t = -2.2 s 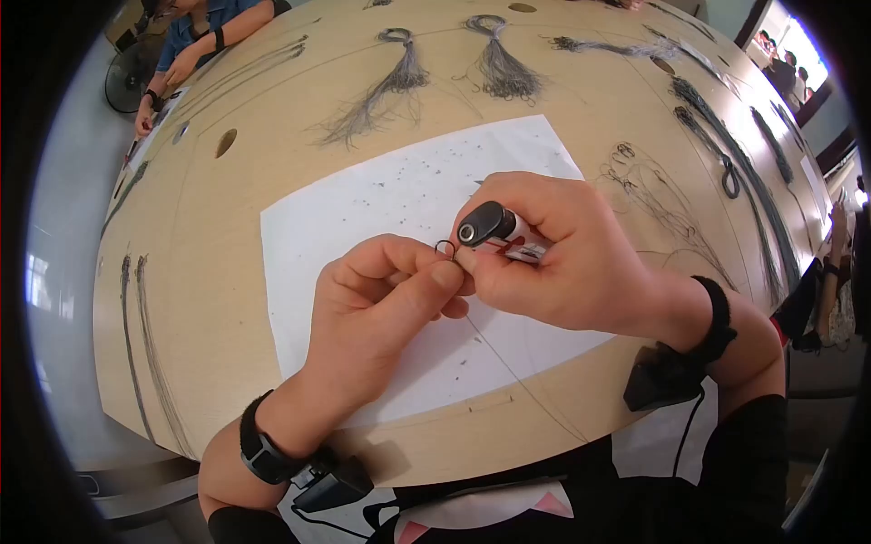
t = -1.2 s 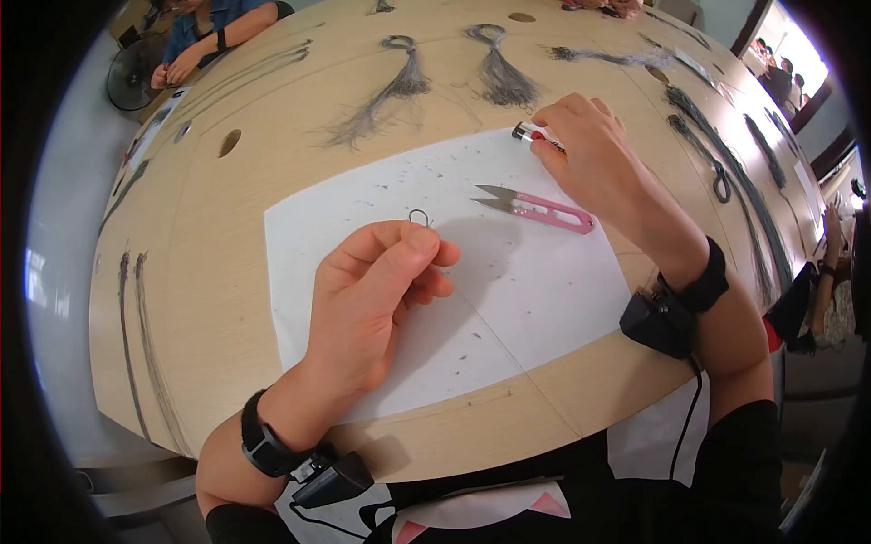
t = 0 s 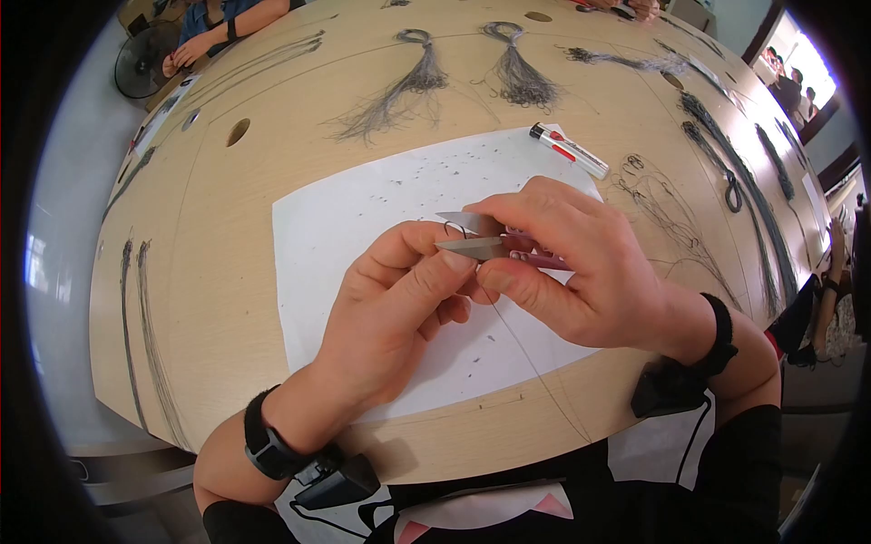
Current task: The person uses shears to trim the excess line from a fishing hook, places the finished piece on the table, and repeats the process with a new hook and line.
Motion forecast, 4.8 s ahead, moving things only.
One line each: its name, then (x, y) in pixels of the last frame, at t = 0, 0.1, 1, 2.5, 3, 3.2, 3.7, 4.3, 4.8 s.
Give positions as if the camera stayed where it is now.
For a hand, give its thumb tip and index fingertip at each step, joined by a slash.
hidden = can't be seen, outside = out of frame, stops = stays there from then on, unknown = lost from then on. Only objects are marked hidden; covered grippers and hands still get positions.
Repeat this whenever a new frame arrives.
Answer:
pink thread shears: (512, 243) (512, 246) (529, 244) (532, 243) (528, 244) (528, 243) (522, 243) (518, 241) (527, 225)
left hand: (450, 258)/(465, 244) (453, 258)/(468, 245) (462, 259)/(465, 242) (456, 257)/(465, 244) (458, 258)/(461, 243) (455, 259)/(461, 242) (450, 258)/(454, 238) (444, 254)/(447, 239) (447, 253)/(445, 238)
right hand: (494, 274)/(492, 228) (494, 280)/(492, 232) (500, 279)/(496, 229) (500, 286)/(502, 240) (496, 286)/(499, 241) stops

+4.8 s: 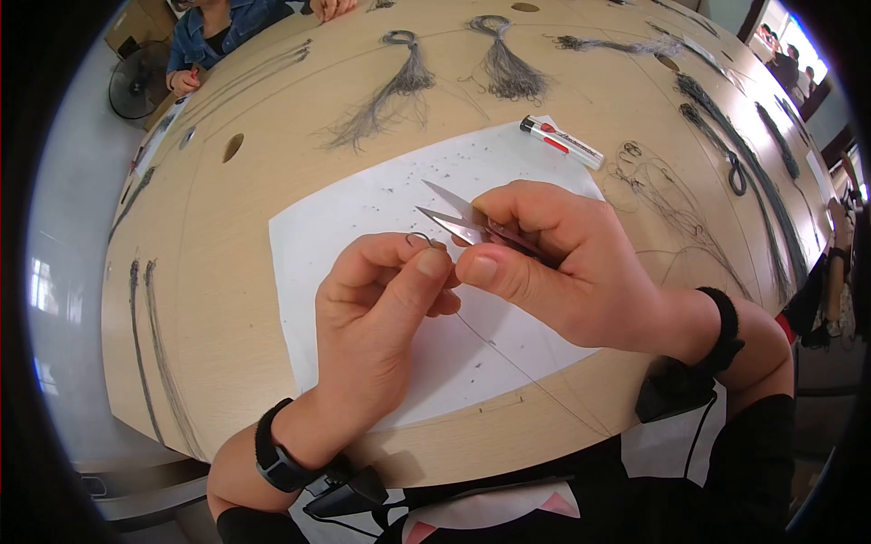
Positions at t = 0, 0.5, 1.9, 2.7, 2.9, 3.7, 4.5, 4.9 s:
pink thread shears: (493, 234) (508, 252) (498, 261) (509, 253) (516, 239) (513, 249) (516, 274) (513, 246)
fishing hook with line: (421, 239) (438, 249) (450, 262) (449, 255) (454, 261) (465, 269) (470, 274) (441, 245)
left hand: (425, 263)/(423, 247) (446, 276)/(448, 266) (438, 284)/(450, 266) (450, 278)/(451, 273) (461, 285)/(458, 283) (465, 291)/(462, 288) (467, 298)/(466, 283) (436, 273)/(451, 265)
right hand: (473, 276)/(480, 251) (491, 277)/(483, 227) (483, 296)/(488, 254) (484, 293)/(477, 239) (498, 268)/(490, 226) (502, 273)/(484, 234) (510, 295)/(479, 248) (504, 279)/(494, 227)

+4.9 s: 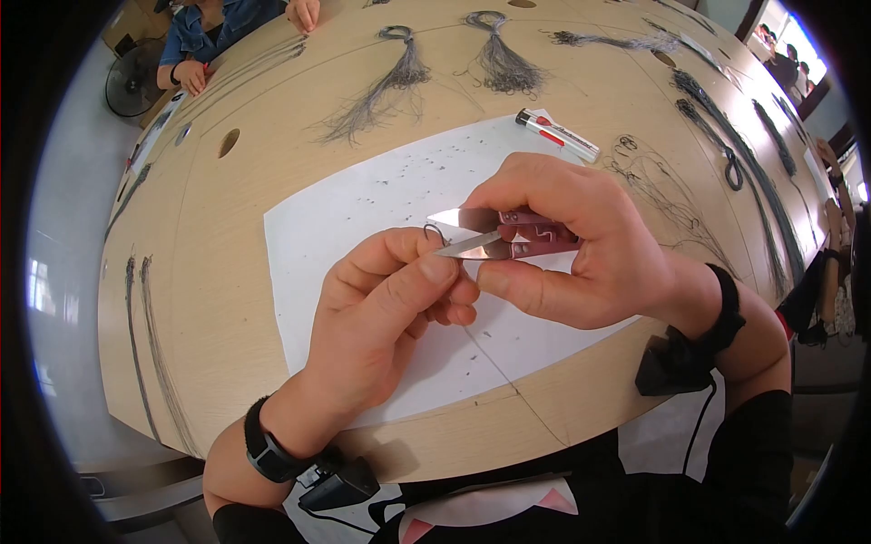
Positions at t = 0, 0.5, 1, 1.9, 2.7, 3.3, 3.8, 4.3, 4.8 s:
pink thread shears: (508, 234) (501, 245) (498, 251) (502, 237) (504, 242) (500, 243) (511, 233) (517, 222) (491, 248)
fishing hook with line: (435, 233) (454, 248) (453, 251) (454, 254) (469, 263) (464, 255) (452, 247) (436, 237) (422, 232)
left hand: (430, 261)/(445, 253) (446, 275)/(468, 267) (442, 270)/(459, 264) (455, 277)/(453, 268) (461, 282)/(462, 277) (455, 275)/(462, 272) (448, 268)/(456, 266) (437, 267)/(447, 253) (421, 254)/(424, 228)
right hand: (499, 267)/(489, 215) (488, 280)/(475, 230) (490, 279)/(476, 232) (483, 272)/(469, 216) (494, 266)/(474, 213) (497, 269)/(470, 221) (501, 253)/(482, 214) (501, 254)/(493, 211) (473, 277)/(473, 267)

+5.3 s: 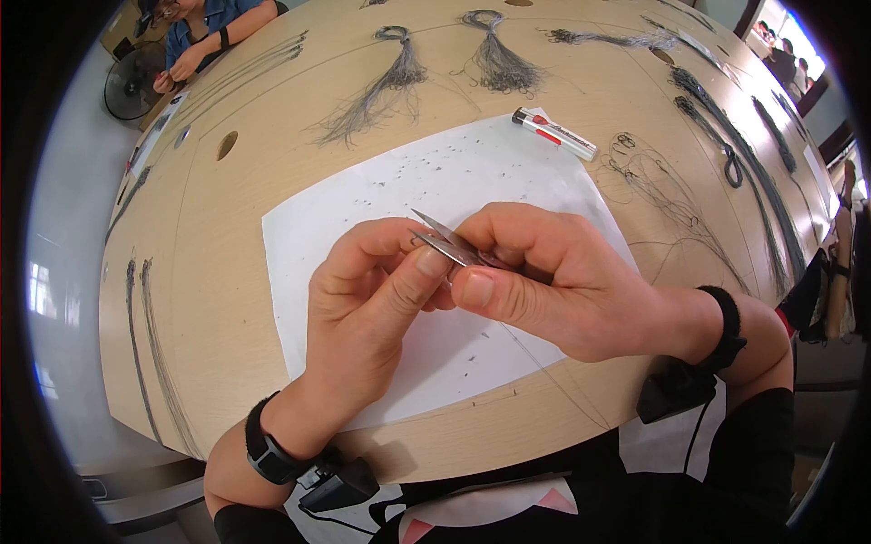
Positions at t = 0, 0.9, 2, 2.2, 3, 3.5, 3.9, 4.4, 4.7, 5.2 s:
pink thread shears: (480, 258) (496, 223) (495, 248) (495, 247) (509, 208) (513, 214) (510, 210) (507, 224) (525, 244) (523, 209)
fishing hook with line: (421, 241) (430, 234) (449, 248) (450, 247) (432, 233) (441, 239) (446, 243) (456, 248) (445, 237) (460, 255)
left hand: (426, 263)/(430, 231) (428, 262)/(434, 234) (428, 269)/(451, 256) (432, 267)/(454, 253) (433, 264)/(443, 256) (440, 267)/(445, 261) (442, 270)/(451, 267) (448, 274)/(457, 272) (434, 263)/(449, 263) (452, 282)/(462, 282)
right hand: (461, 287)/(466, 279) (478, 269)/(476, 237) (478, 292)/(468, 227) (478, 289)/(465, 228) (485, 257)/(480, 206) (491, 239)/(482, 202) (488, 239)/(482, 209) (488, 253)/(475, 224) (508, 249)/(487, 213) (490, 258)/(480, 217)

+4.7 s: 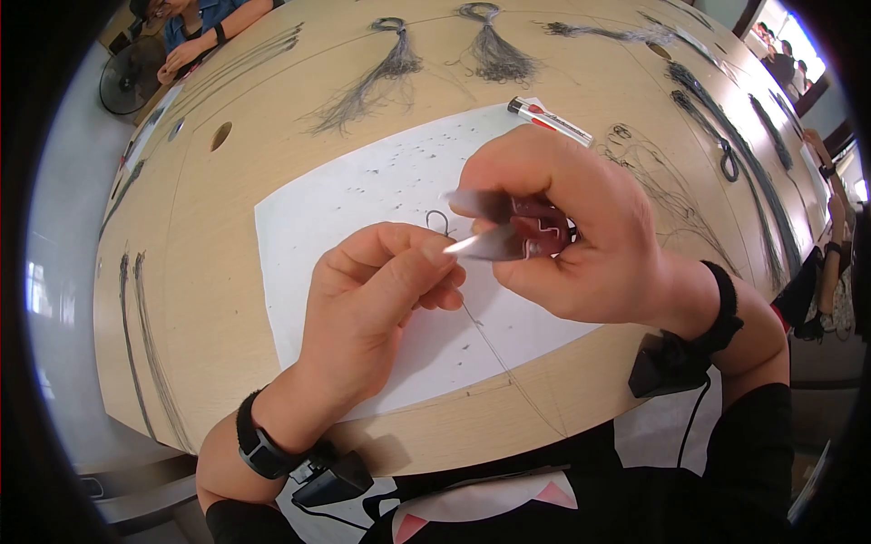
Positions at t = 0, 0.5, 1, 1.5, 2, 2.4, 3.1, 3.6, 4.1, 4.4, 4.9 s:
pink thread shears: (520, 227) (518, 191) (503, 184) (505, 185) (507, 186) (510, 183) (509, 208) (507, 194) (500, 195) (507, 227) (516, 188)
fishing hook with line: (438, 220) (453, 239) (456, 246) (454, 244) (461, 249) (461, 249) (458, 243) (464, 257) (461, 246) (464, 256) (470, 247)
left hand: (427, 247)/(442, 247) (445, 266)/(456, 266) (439, 254)/(471, 262) (440, 252)/(467, 253) (450, 262)/(467, 253) (453, 263)/(465, 255) (454, 264)/(465, 260) (454, 274)/(458, 266) (454, 269)/(462, 260) (452, 273)/(459, 269) (454, 263)/(456, 251)
right hand: (503, 233)/(481, 194) (484, 241)/(474, 199) (469, 225)/(460, 188) (471, 228)/(458, 185) (472, 237)/(462, 193) (474, 234)/(467, 194) (482, 240)/(469, 200) (477, 238)/(467, 202) (478, 234)/(472, 199) (491, 250)/(471, 214) (482, 225)/(473, 192)

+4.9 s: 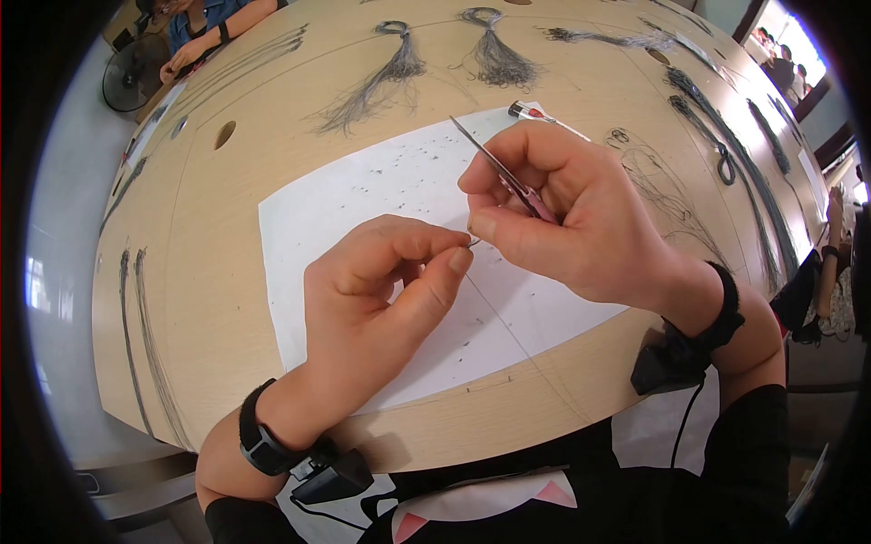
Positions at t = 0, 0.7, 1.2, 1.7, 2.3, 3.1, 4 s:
pink thread shears: (517, 186) (529, 160) (502, 229) (505, 217) (512, 198) (504, 236) (502, 287)
fishing hook with line: (474, 242) (475, 234) (461, 249) (465, 243) (435, 207) hidden (117, 279)
left hand: (458, 258)/(459, 247) (458, 259)/(457, 246) (452, 263)/(446, 262) (446, 256)/(441, 256) (423, 235)/(425, 233) unknown
right hand: (485, 221)/(476, 189) (494, 213)/(492, 170) (485, 246)/(474, 206) (487, 238)/(471, 202) (477, 239)/(473, 195) (464, 292)/(469, 279) (466, 322)/(471, 304)

